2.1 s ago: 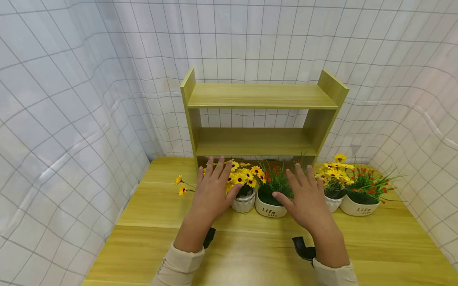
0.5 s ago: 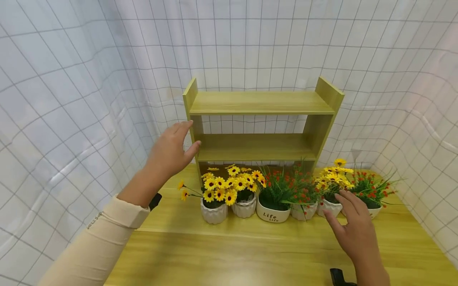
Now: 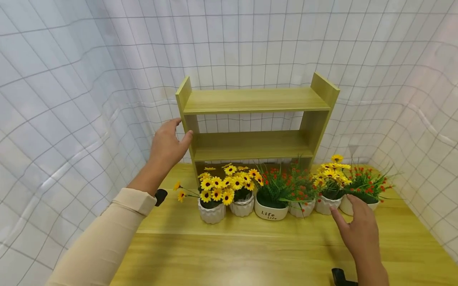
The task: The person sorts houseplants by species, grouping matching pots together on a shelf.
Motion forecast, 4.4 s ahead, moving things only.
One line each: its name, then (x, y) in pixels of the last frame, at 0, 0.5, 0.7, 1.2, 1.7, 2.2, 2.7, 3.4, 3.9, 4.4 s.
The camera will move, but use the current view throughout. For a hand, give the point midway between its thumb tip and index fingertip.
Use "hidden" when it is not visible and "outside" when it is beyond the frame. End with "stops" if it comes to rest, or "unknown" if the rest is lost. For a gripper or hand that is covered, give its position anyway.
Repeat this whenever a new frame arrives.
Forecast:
yellow daisies in white ribbed pot: (330, 187) (330, 187) (330, 187) (330, 187) (329, 183) (329, 183) (329, 183) (329, 184) (332, 185) (338, 180)
left hand: (179, 125) (181, 118) (182, 116) (183, 114) (183, 115) (181, 110) stops
right hand: (331, 202) (330, 199) (331, 198) (329, 197) (329, 196) (325, 193) (327, 195) (325, 195) (328, 196) (334, 193)

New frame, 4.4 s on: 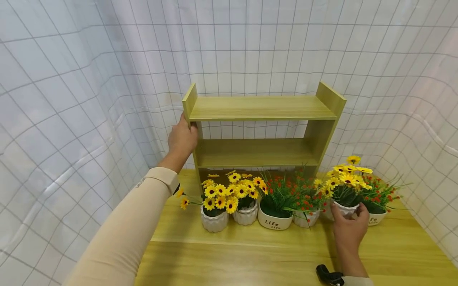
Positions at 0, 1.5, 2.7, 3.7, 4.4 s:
yellow daisies in white ribbed pot: (345, 189) (369, 149) (343, 92) (323, 82) (315, 77)
right hand: (340, 202) (361, 163) (337, 110) (317, 94) (311, 88)

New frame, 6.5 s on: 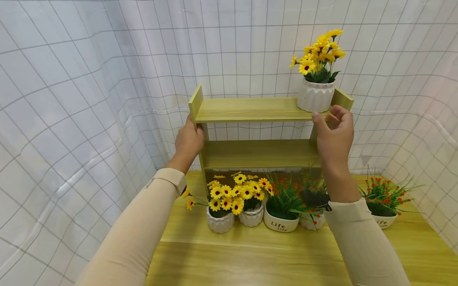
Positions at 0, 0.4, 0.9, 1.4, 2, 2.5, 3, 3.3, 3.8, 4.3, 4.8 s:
right hand: (315, 109) (292, 141) (263, 176) (248, 201) (244, 211) (246, 209) (249, 206) (248, 206) (245, 205) stops

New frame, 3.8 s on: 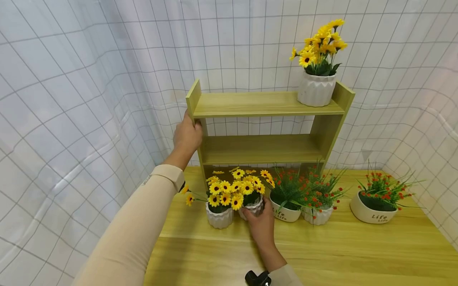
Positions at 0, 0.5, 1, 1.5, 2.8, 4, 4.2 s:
yellow daisies in white pot with twine: (251, 194) (251, 194) (252, 193) (252, 193) (274, 154) (285, 87) (284, 83)
right hand: (244, 201) (243, 201) (244, 200) (248, 200) (269, 165) (281, 99) (280, 95)

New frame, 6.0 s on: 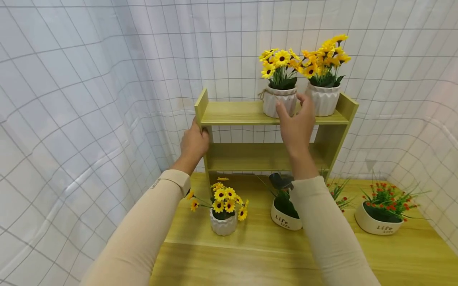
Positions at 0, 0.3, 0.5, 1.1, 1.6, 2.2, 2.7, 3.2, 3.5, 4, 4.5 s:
right hand: (279, 99) (278, 121) (274, 142) (254, 188) (246, 207) (227, 220) (221, 219) (217, 212) (216, 209) (218, 206) (224, 207)

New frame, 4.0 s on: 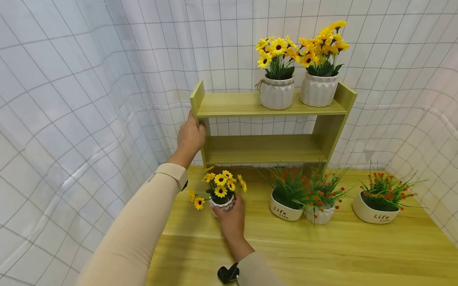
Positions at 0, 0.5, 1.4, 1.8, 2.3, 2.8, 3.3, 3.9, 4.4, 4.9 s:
spreading yellow daisies in white pot: (221, 194) (227, 195) (245, 167) (251, 148) (251, 110) (237, 88) (233, 80) (228, 75) stops
left hand: (193, 114) (193, 115) (193, 115) (193, 116) (193, 116) (193, 116) (192, 116) (192, 116) (190, 113) (190, 105)
right hand: (216, 199) (222, 200) (241, 176) (247, 158) (249, 122) (233, 99) (230, 90) (225, 87) (226, 85) (249, 117)

